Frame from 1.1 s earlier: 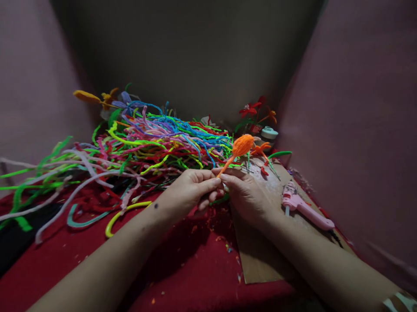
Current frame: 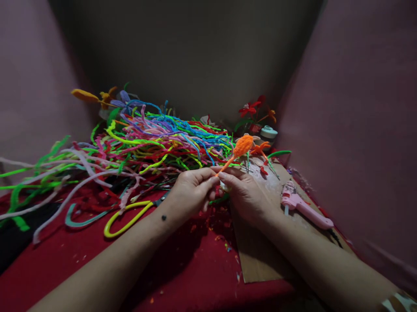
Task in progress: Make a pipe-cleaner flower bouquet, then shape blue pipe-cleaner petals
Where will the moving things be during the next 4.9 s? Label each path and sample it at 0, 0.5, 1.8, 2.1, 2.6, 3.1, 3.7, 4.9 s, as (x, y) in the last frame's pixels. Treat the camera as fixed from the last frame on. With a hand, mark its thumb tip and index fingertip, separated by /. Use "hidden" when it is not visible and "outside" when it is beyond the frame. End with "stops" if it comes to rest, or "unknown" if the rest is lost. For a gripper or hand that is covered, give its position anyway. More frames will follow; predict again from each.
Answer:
left hand: (223, 179)/(221, 190) (221, 177)/(222, 189) (222, 177)/(218, 187) (220, 182)/(223, 189) (215, 185)/(215, 181) (219, 178)/(223, 181) (222, 174)/(222, 189) (221, 175)/(218, 182)

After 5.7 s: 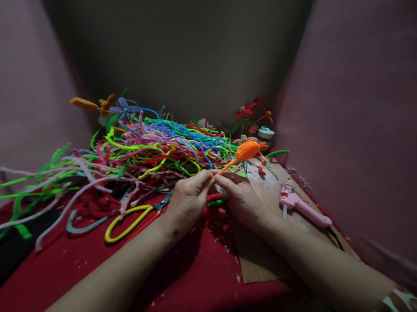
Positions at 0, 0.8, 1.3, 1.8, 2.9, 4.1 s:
orange pipe-cleaner tulip: (239, 157) (244, 157) (240, 154) (236, 148) (276, 131) (228, 158)
green pipe-cleaner leaf: (218, 202) (218, 202) (218, 202) (218, 202) (235, 191) (216, 167)
left hand: (214, 181)/(221, 178) (215, 184)/(214, 179) (215, 179)/(216, 187) (219, 180)/(228, 179) (225, 199)/(220, 205) (212, 184)/(208, 187)
right hand: (217, 177)/(210, 180) (220, 175)/(216, 174) (219, 177)/(211, 170) (218, 179)/(214, 176) (251, 150)/(246, 149) (216, 185)/(217, 193)

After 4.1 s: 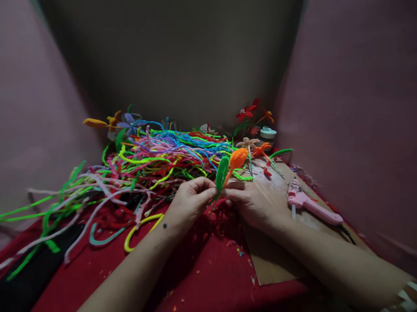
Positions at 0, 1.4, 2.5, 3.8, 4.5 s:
left hand: (220, 190)/(216, 194) (223, 193)/(222, 193) (220, 191)/(222, 189) (217, 192)/(222, 191) (224, 189)/(221, 202)
right hand: (224, 192)/(225, 199) (226, 188)/(229, 198) (227, 184)/(227, 201) (224, 189)/(220, 193) (225, 189)/(221, 187)

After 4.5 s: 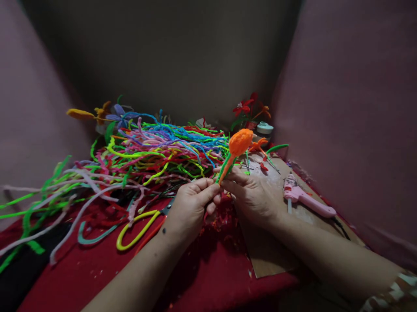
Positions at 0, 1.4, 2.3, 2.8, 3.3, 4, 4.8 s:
orange pipe-cleaner tulip: (234, 153) (240, 156) (235, 154) (235, 150) (240, 150) (243, 154) (246, 152)
green pipe-cleaner leaf: (224, 166) (245, 170) (235, 163) (234, 159) (233, 160) (231, 158) (235, 161)
left hand: (221, 184)/(218, 197) (223, 197)/(222, 207) (219, 189)/(220, 193) (219, 186)/(216, 195) (221, 187)/(219, 198) (217, 187)/(218, 198) (222, 190)/(224, 200)
right hand: (223, 183)/(218, 182) (223, 194)/(217, 192) (217, 187)/(217, 183) (222, 186)/(216, 178) (221, 186)/(214, 176) (221, 189)/(216, 176) (226, 192)/(218, 180)

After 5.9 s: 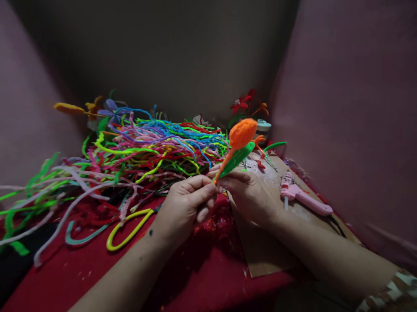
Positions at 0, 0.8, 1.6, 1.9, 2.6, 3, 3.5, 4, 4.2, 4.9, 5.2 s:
orange pipe-cleaner tulip: (235, 145) (237, 152) (235, 150) (240, 152) (233, 144) (231, 147) (226, 146) (227, 144) (230, 142) (233, 147) (233, 148)
green pipe-cleaner leaf: (237, 159) (234, 163) (224, 157) (227, 158) (228, 162) (236, 159) (230, 157) (227, 154) (227, 155) (222, 154) (222, 155)
left hand: (218, 185)/(213, 199) (212, 189)/(214, 192) (217, 185)/(220, 198) (215, 189)/(217, 194) (217, 184)/(221, 194) (218, 187)/(223, 201) (214, 184)/(214, 195) (214, 184)/(215, 190) (216, 185)/(218, 192) (216, 183)/(214, 198) (216, 184)/(211, 200)
right hand: (220, 182)/(215, 175) (215, 182)/(213, 181) (216, 185)/(208, 176) (216, 186)/(209, 176) (218, 183)/(211, 172) (219, 183)/(212, 176) (214, 184)/(207, 178) (216, 184)/(208, 177) (215, 185)/(207, 177) (214, 182)/(207, 185) (215, 182)/(209, 188)

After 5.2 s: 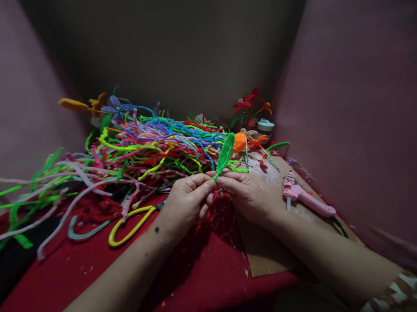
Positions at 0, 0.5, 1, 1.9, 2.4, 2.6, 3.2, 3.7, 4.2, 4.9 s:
orange pipe-cleaner tulip: (237, 146) (235, 144) (217, 153) (223, 149) (236, 141) (242, 137) (249, 140) (256, 145) (251, 137) (247, 135)
green pipe-cleaner leaf: (225, 153) (224, 152) (208, 165) (217, 187) (229, 154) (219, 152) (230, 148) (235, 142) (230, 142) (230, 144)
left hand: (219, 182)/(213, 198) (221, 184)/(217, 188) (220, 181)/(211, 174) (227, 187)/(242, 184) (204, 152)/(208, 143) (203, 154)/(196, 142) (222, 174)/(223, 165) (220, 171)/(223, 174) (230, 169)/(228, 184) (225, 169)/(225, 179)
right hand: (218, 180)/(212, 186) (219, 178)/(211, 181) (205, 200)/(197, 209) (218, 191)/(226, 205) (226, 178)/(227, 191) (230, 172)/(229, 175) (236, 164)/(229, 176) (236, 162)/(234, 174) (230, 165)/(224, 175) (230, 168)/(225, 172)

